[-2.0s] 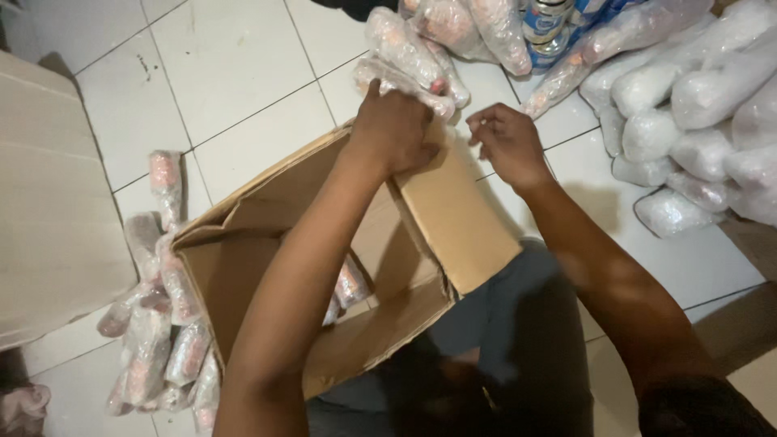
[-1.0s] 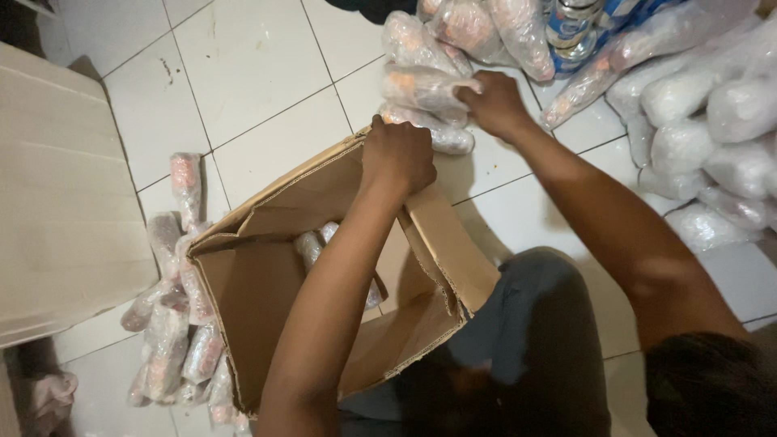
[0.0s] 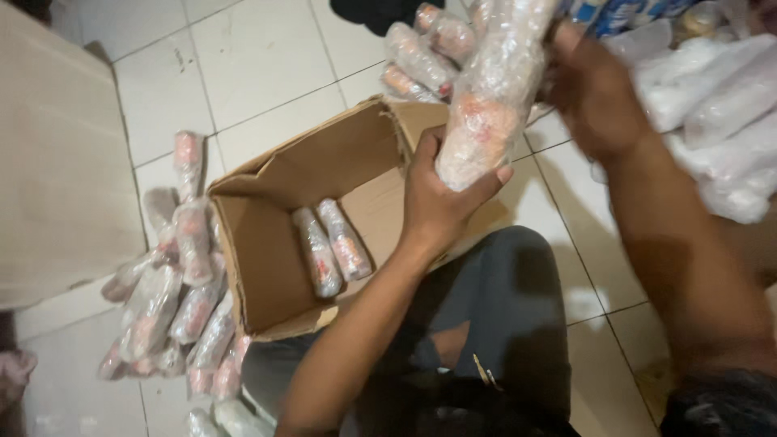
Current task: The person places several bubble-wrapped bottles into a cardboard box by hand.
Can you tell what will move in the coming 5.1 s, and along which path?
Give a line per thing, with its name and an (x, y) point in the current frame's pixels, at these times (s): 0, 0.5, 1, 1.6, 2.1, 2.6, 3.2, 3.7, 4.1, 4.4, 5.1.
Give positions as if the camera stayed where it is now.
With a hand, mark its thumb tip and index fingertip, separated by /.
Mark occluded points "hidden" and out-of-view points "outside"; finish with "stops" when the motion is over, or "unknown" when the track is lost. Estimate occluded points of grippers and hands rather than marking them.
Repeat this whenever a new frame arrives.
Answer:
bubble-wrapped bottle with orange label: (495, 91) (402, 145) (386, 159) (325, 218) (350, 225) (357, 227) (361, 233) (370, 231) (375, 234) (373, 235) (359, 200)
left hand: (504, 176)/(463, 152) (441, 240)/(379, 197) (404, 235)/(355, 220) (257, 263)/(209, 230) (242, 273)/(208, 219) (316, 267)/(299, 201) (365, 214)/(355, 212) (375, 217)/(348, 205) (374, 218)/(358, 210) (367, 217)/(359, 212) (379, 148)/(373, 161)
right hand: (565, 41)/(527, 34) (455, 168)/(423, 128) (414, 195)/(399, 160) (331, 260)/(366, 218) (340, 252)/(381, 226) (348, 253)/(382, 229) (349, 250)/(377, 232) (373, 265)/(383, 250) (386, 270)/(391, 259) (361, 273)/(377, 250) (420, 139)/(418, 132)

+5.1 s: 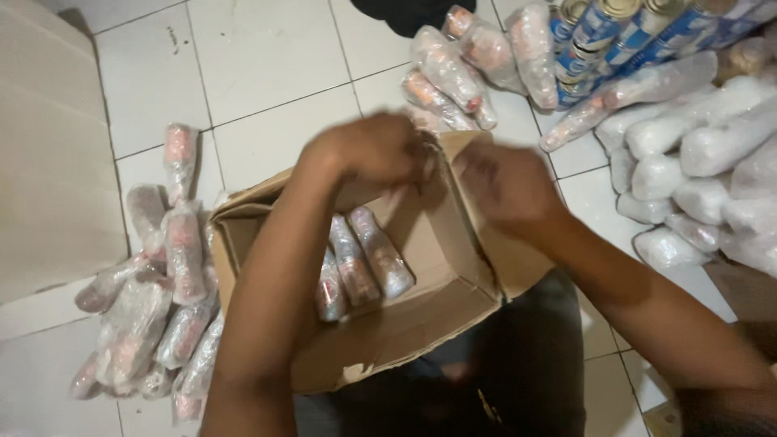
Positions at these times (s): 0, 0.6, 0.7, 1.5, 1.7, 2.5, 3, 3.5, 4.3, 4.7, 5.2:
bubble-wrapped bottle with red cap: (444, 68) (452, 49) (456, 51) (456, 58) (462, 65) (648, 64) (545, 133) (453, 201) (387, 262) (389, 251) (359, 259)
left hand: (420, 182)/(408, 193) (480, 63)/(436, 52) (471, 76)/(434, 70) (476, 80)/(435, 90) (452, 74)/(426, 87) (587, 134)/(607, 55) (517, 160)/(529, 125) (409, 212)/(420, 149) (413, 324)/(389, 243) (404, 312)/(377, 226) (338, 266)/(358, 221)
right hand: (468, 177)/(464, 166) (471, 180)/(469, 194) (464, 174)/(456, 178) (473, 97)/(479, 85) (476, 89)/(481, 87) (711, 12)/(706, 45) (599, 173)/(567, 146) (456, 267)/(467, 222) (400, 314)/(421, 248) (398, 316)/(435, 250) (404, 326)/(399, 285)

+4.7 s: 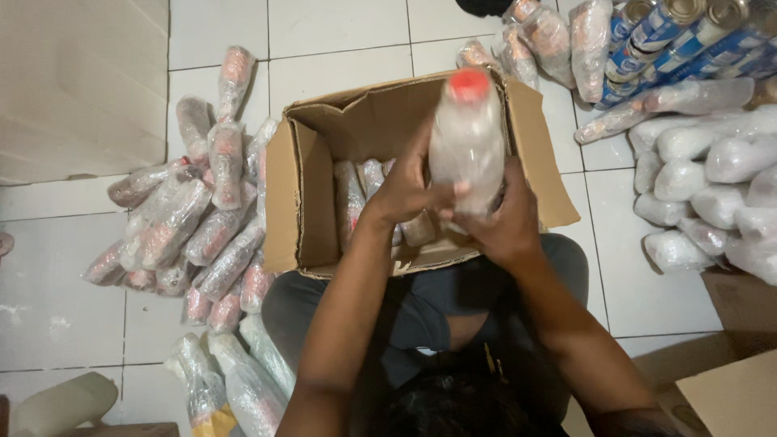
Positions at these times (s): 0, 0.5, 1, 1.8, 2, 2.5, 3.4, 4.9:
open cardboard box: (407, 176) (407, 176) (407, 176) (415, 177) (418, 181) (418, 184) (421, 180) (429, 176)
bubble-wrapped bottle with red cap: (467, 143) (445, 138) (451, 130) (439, 193) (439, 189) (440, 198) (428, 191) (482, 178)
left hand: (471, 196)/(461, 119) (421, 146)/(441, 117) (459, 137)/(436, 94) (384, 128)/(373, 93) (387, 125)/(370, 96) (383, 135)/(371, 110) (383, 139)/(371, 109) (542, 119)/(540, 86)
right hand: (449, 219)/(491, 171) (467, 211)/(461, 186) (446, 192)/(469, 138) (421, 218)/(458, 218) (421, 215)/(449, 211) (415, 220)/(447, 214) (416, 229)/(446, 182) (558, 142)/(557, 129)

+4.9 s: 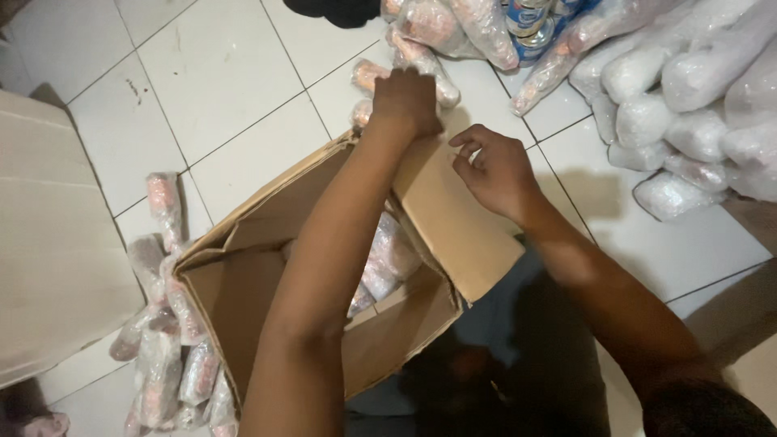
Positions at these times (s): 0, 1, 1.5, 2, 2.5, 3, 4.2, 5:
open cardboard box: (340, 267) (326, 276) (326, 282) (326, 281) (326, 281) (326, 281) (326, 281) (318, 289)
whitish bubble-wrapped bottle: (364, 114) (397, 124) (462, 151) (556, 144) (583, 169) (270, 354) (193, 395) (360, 262)
left hand: (444, 136)/(428, 99) (401, 157)/(395, 144) (406, 178)/(397, 150) (469, 137)/(497, 96) (528, 235)/(494, 128) (300, 305)/(323, 280) (178, 362)/(255, 303) (250, 321)/(238, 286)
right hand: (461, 167)/(455, 152) (418, 158)/(429, 132) (484, 183)/(497, 166) (577, 138)/(616, 110) (637, 36)/(675, 47) (357, 403)/(354, 284) (314, 422)/(320, 344) (382, 273)/(420, 234)

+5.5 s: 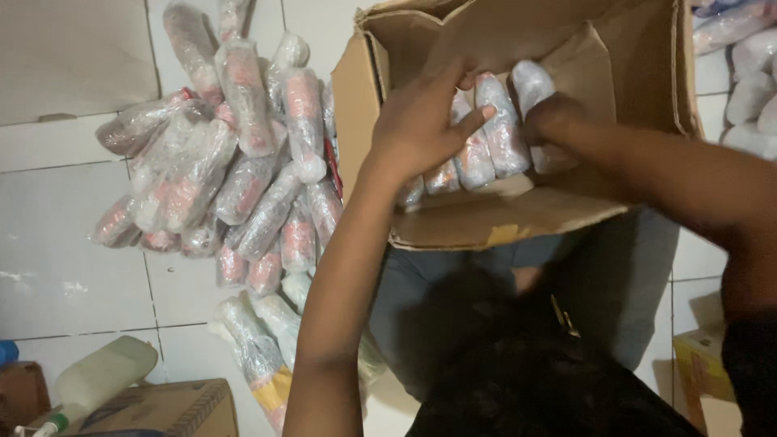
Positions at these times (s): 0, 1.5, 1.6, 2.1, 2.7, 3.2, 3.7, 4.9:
open cardboard box: (522, 115) (532, 116) (530, 114) (531, 116) (531, 116) (531, 116) (531, 116) (539, 116)
whitish bubble-wrapped bottle: (541, 115) (529, 118) (526, 118) (522, 126) (525, 119) (519, 119) (517, 94) (517, 94)
left hand: (490, 116)/(476, 76) (493, 111)/(474, 74) (487, 115)/(470, 71) (534, 101)/(516, 95) (538, 100)/(523, 97) (534, 99)/(515, 88) (679, 70)/(666, 40) (694, 145)/(682, 125)
right hand: (529, 153)/(543, 138) (499, 197)/(519, 149) (498, 191)/(517, 151) (519, 171)/(523, 142) (525, 161)/(524, 157) (515, 150)/(519, 146) (699, 106)/(707, 95) (598, 21)/outside

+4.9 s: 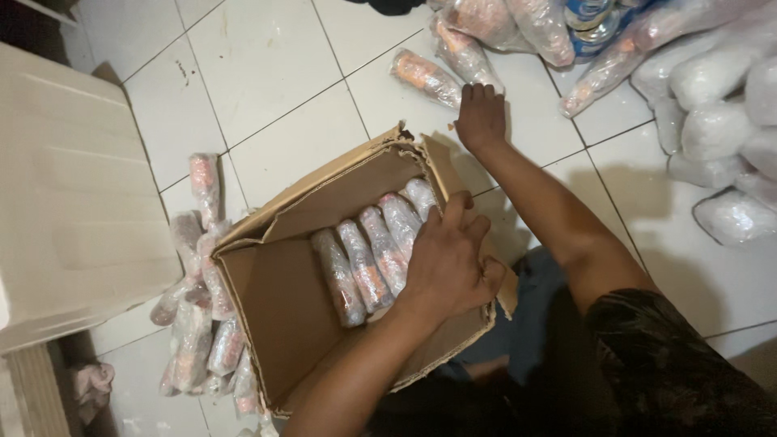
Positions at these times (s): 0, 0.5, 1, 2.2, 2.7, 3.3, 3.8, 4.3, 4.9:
open cardboard box: (358, 273) (357, 276) (347, 274) (333, 310) (333, 310) (333, 310) (333, 310) (333, 310) (336, 297)
bubble-wrapped bottle with orange label: (430, 80) (442, 99) (534, 133) (389, 259) (415, 282) (400, 281) (394, 291) (377, 280) (363, 282)
left hand: (489, 270)/(480, 249) (490, 273)/(480, 249) (490, 270)/(477, 239) (423, 425)/(385, 357) outside/(362, 374) outside/(358, 378) outside/(344, 385) (300, 396)/(297, 368) (239, 349)/(246, 310)
right hand: (455, 124)/(467, 90) (460, 146)/(474, 127) (553, 136)/(572, 125) (381, 412)/(379, 328) (415, 405)/(390, 318) (415, 398)/(377, 336) (403, 395)/(365, 346) (333, 390)/(343, 326) (335, 336)/(354, 314)

